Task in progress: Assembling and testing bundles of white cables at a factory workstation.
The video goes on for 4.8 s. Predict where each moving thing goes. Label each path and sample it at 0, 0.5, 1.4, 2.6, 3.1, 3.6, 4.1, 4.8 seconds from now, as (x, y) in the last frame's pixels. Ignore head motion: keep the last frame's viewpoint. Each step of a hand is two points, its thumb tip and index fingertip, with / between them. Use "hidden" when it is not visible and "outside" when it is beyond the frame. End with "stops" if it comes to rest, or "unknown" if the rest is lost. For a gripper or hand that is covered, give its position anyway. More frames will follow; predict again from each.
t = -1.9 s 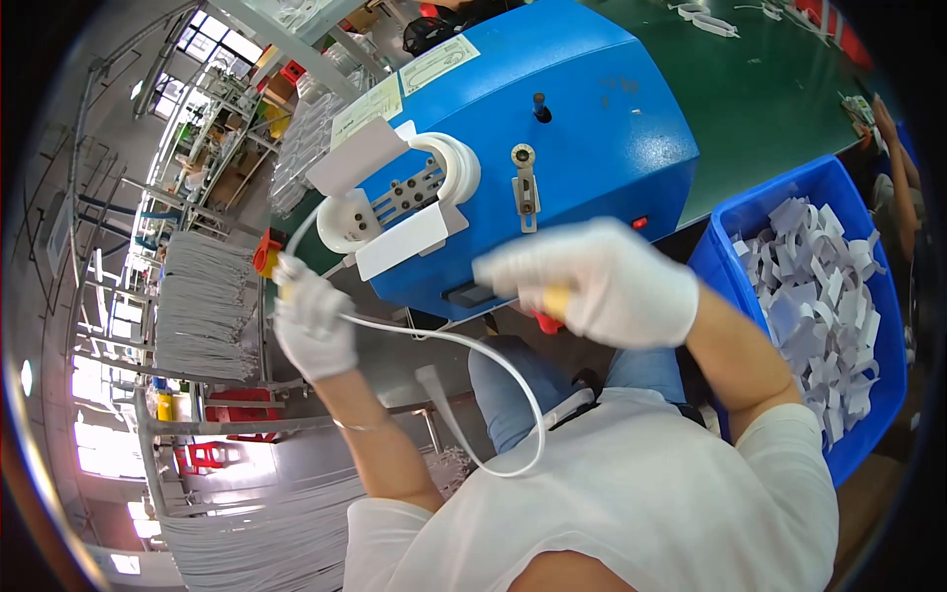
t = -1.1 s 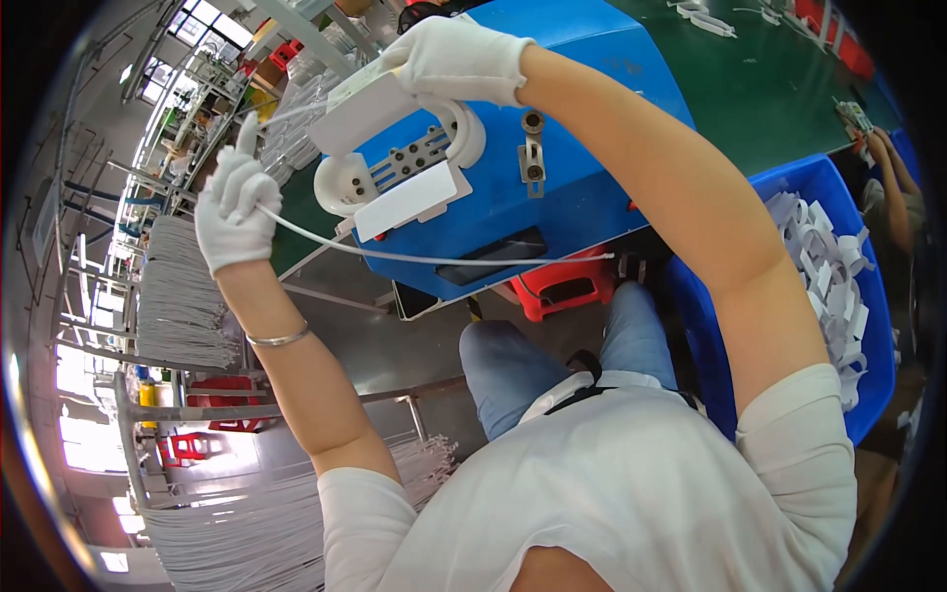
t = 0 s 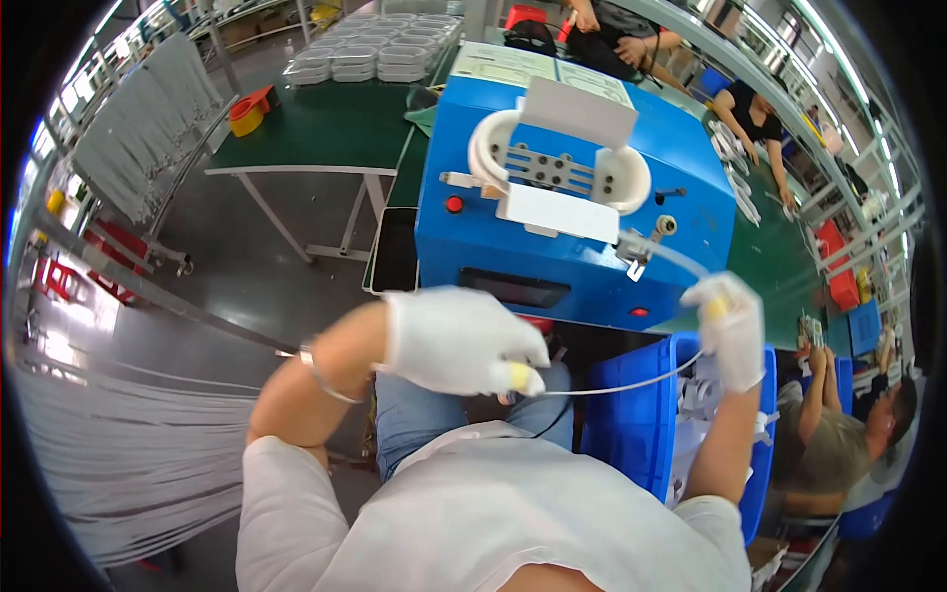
white cable: (651, 246) (636, 172) (476, 135) (616, 158) (579, 142) (546, 141) (558, 148) (561, 151)
left hand: (528, 386)/(533, 363) (637, 72)/(668, 93) (403, 139)/(410, 159) (591, 101)/(604, 107) (561, 57)/(558, 52) (477, 102)/(487, 102) (518, 120)/(539, 107) (532, 125)/(549, 87)
right hand: (704, 281)/(693, 301) (674, 74)/(661, 66) (636, 313)/(628, 297) (616, 51)/(607, 27) (672, 89)/(655, 59) (616, 165)/(601, 127) (602, 143)/(589, 110) (597, 131)/(580, 108)

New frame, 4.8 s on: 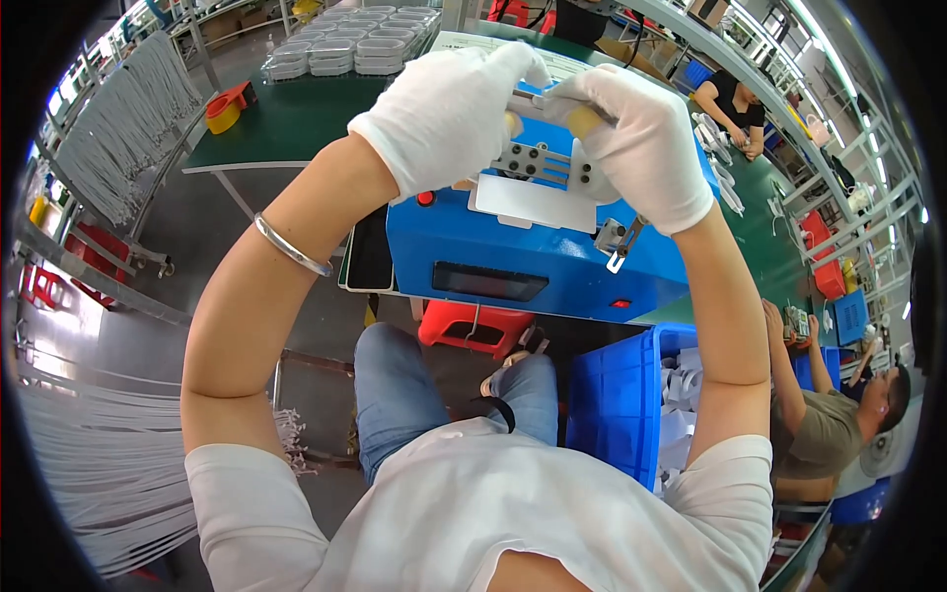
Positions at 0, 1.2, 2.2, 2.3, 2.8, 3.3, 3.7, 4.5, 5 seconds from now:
white cable: (536, 141) (516, 137) (714, 279) (714, 279) (714, 279) (714, 279) hidden hidden hidden
white paper cable holder: (536, 157) (527, 156) (720, 267) (720, 267) (720, 267) (720, 267) hidden hidden hidden
white paper cable holder: hidden hidden hidden hidden (677, 373) (700, 371) (629, 244) (543, 145) (521, 157)
left hand: (506, 114)/(524, 75) (430, 193)/(438, 186) (419, 288)/(410, 249) (398, 286)/(390, 253) (472, 301)/(453, 276) (620, 359)/(602, 318) (572, 212)/(602, 170) (464, 196)/(470, 198) (331, 228)/(322, 210)
right hand: (574, 120)/(555, 96) (567, 137)/(550, 113) (745, 360)/(749, 374) (748, 388)/(752, 403) (679, 387)/(698, 376) (724, 357)/(746, 328) (700, 239)/(731, 179) (615, 129)/(613, 103) (680, 169)/(675, 136)

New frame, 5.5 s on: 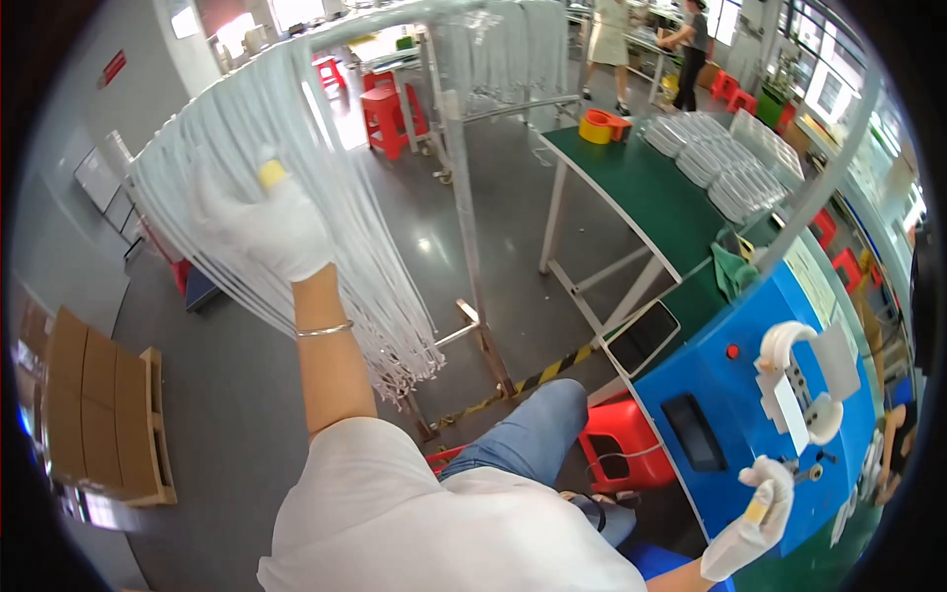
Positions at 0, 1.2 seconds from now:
large bunch of white cables: (274, 207) (287, 164)
left hand: (269, 150)/(217, 149) (186, 116)/(208, 101)
right hand: (769, 483)/(763, 464) (292, 59)/(280, 66)

